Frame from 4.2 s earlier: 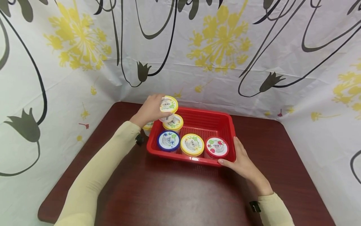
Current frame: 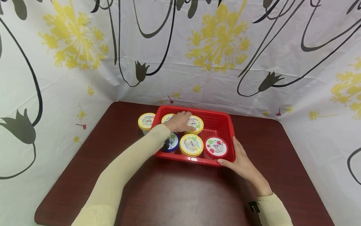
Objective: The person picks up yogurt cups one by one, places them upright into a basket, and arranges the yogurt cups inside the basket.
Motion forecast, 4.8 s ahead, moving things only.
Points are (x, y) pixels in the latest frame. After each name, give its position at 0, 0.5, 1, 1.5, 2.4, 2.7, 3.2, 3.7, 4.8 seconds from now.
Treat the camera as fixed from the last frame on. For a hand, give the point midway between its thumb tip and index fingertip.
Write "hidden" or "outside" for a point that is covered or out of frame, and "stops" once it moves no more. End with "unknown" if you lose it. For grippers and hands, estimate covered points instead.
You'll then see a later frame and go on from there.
yogurt cup with yellow-rimmed lid: (147, 123) (147, 123) (147, 123) (147, 123) (147, 123) (147, 124) (148, 123) (146, 123) (140, 114)
left hand: (196, 121) (190, 108) (173, 109) (152, 108) (148, 123) (149, 124) (151, 122) (150, 122) (141, 111)

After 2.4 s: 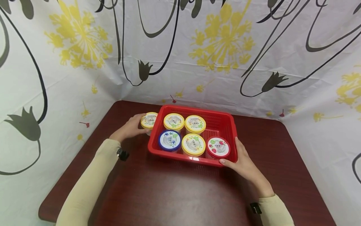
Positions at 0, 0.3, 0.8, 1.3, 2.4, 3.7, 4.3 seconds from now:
yogurt cup with yellow-rimmed lid: (149, 123) (150, 123) (150, 122) (148, 122) (143, 113) (168, 103) (174, 106)
left hand: (151, 123) (152, 124) (154, 122) (152, 121) (144, 110) (169, 102) (177, 104)

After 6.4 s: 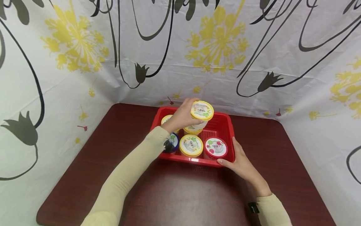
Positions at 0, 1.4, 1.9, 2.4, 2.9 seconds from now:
yogurt cup with yellow-rimmed lid: (201, 114) (217, 118) (217, 122) (216, 127) (216, 128)
left hand: (205, 110) (220, 115) (220, 120) (220, 125) (219, 127)

